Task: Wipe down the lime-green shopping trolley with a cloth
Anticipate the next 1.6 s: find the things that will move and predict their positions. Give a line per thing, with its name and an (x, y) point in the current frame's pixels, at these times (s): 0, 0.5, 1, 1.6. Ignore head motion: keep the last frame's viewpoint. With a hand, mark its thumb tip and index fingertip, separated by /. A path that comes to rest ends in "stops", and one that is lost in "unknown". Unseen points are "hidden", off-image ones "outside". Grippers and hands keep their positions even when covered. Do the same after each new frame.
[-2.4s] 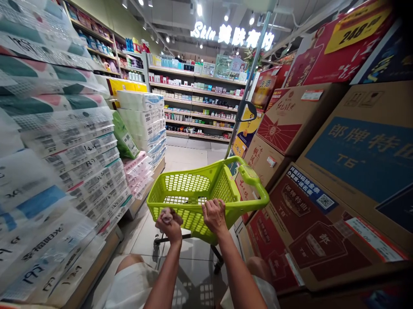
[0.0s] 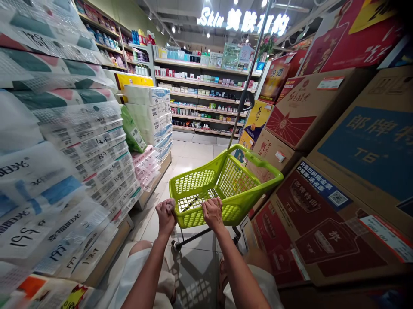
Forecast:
pinkish cleaning cloth: (169, 206) (179, 217) (183, 224) (168, 196)
left hand: (171, 214)/(172, 205) (178, 220)/(183, 211) (180, 220)/(186, 214) (167, 205)/(171, 195)
right hand: (203, 204)/(201, 209) (210, 205)/(209, 211) (214, 205)/(214, 214) (214, 209)/(215, 218)

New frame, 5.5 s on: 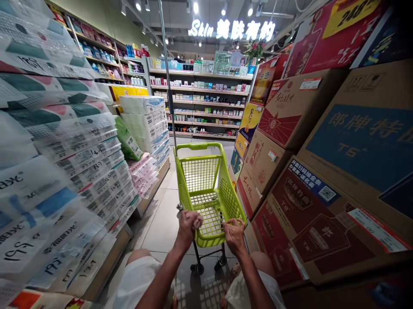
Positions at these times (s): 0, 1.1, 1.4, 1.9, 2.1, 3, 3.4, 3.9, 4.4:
pinkish cleaning cloth: (196, 221) (200, 218) (198, 208) (199, 212) (206, 229) (203, 218) (197, 213) (179, 192) (174, 193)
left hand: (196, 222)/(196, 218) (197, 218)/(201, 214) (198, 215)/(202, 210) (194, 219)/(202, 213) (199, 227)/(207, 222) (194, 220)/(204, 210) (191, 215)/(198, 205) (180, 203)/(182, 189) (174, 198)/(173, 186)
right hand: (224, 224)/(223, 238) (230, 225)/(229, 238) (233, 226)/(233, 239) (224, 233)/(221, 241) (225, 231)/(223, 238) (231, 230)/(230, 236) (227, 237)/(219, 244) (218, 231)/(211, 235) (222, 231)/(215, 235)

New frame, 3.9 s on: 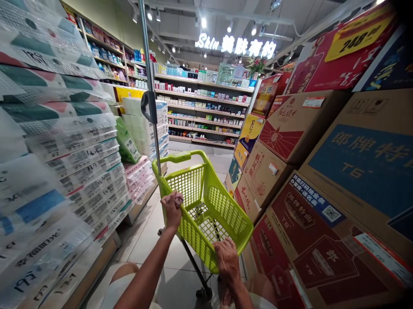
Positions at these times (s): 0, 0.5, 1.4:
pinkish cleaning cloth: (177, 200) (172, 201) (168, 197)
left hand: (178, 212)/(180, 197) (171, 205)/(171, 193) (170, 206)/(172, 201)

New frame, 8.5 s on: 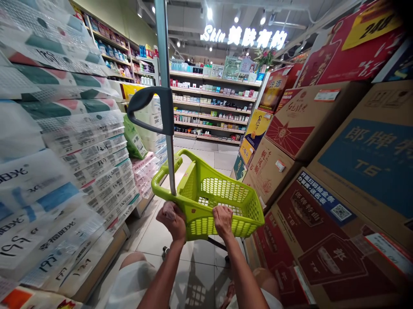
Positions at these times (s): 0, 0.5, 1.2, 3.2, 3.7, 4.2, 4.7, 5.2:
lime-green shopping trolley: (208, 199) (212, 203) (216, 205) (217, 200) (216, 203) (215, 199) (209, 197) (203, 197)
pinkish cleaning cloth: (169, 211) (173, 201) (171, 188) (169, 213) (179, 204) (171, 214) (179, 191) (167, 208)
left hand: (171, 207)/(166, 203) (174, 204)/(174, 200) (168, 196)/(172, 186) (172, 206)/(172, 204) (181, 212)/(179, 205) (176, 207)/(182, 203) (186, 198)/(186, 195) (174, 206)/(177, 198)
right hand: (216, 208)/(213, 214) (218, 210)/(216, 214) (222, 208)/(219, 214) (222, 207)/(218, 216) (209, 214)/(204, 214) (211, 216)/(206, 215) (229, 215)/(218, 216) (217, 227)/(210, 228)

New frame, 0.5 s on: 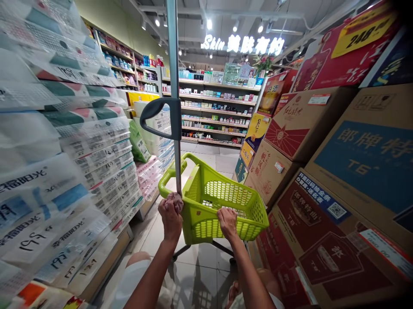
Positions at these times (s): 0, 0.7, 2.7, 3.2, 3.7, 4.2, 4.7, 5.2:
lime-green shopping trolley: (213, 204) (217, 206) (218, 201) (216, 203) (215, 199) (210, 197) (204, 198) (203, 198)
pinkish cleaning cloth: (176, 203) (174, 190) (172, 213) (181, 204) (174, 214) (181, 192) (170, 209) (173, 186)
left hand: (177, 205)/(177, 201) (171, 197)/(175, 188) (174, 206)/(174, 205) (184, 211)/(181, 205) (179, 207)/(184, 204) (188, 199)/(188, 196) (176, 206)/(180, 200) unknown
right hand: (219, 211)/(217, 215) (223, 209)/(220, 215) (222, 208)/(219, 217) (209, 214)/(205, 214) (212, 216)/(207, 214) (228, 215)/(219, 216) (218, 225)/(211, 227) (220, 223)/(214, 230)

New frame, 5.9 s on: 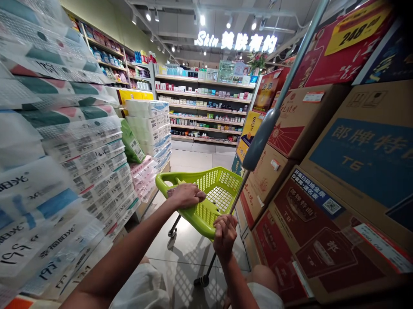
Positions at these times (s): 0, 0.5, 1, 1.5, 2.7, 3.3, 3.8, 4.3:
pinkish cleaning cloth: (199, 196) (191, 226) (176, 206) (173, 198) (166, 220) (174, 228) (174, 218) (173, 208)
left hand: (199, 195)/(196, 200) (191, 227)/(196, 218) (174, 206)/(177, 198) (176, 198)/(178, 198) (174, 217)/(165, 210) (172, 221)/(163, 218) unknown
right hand: (221, 225)/(215, 233) (232, 231)/(226, 239) (215, 220)/(216, 230) (227, 216)/(226, 225) (230, 218)/(230, 226) (221, 209)/(221, 207) (212, 210)/(209, 203) (232, 212)/(224, 207)

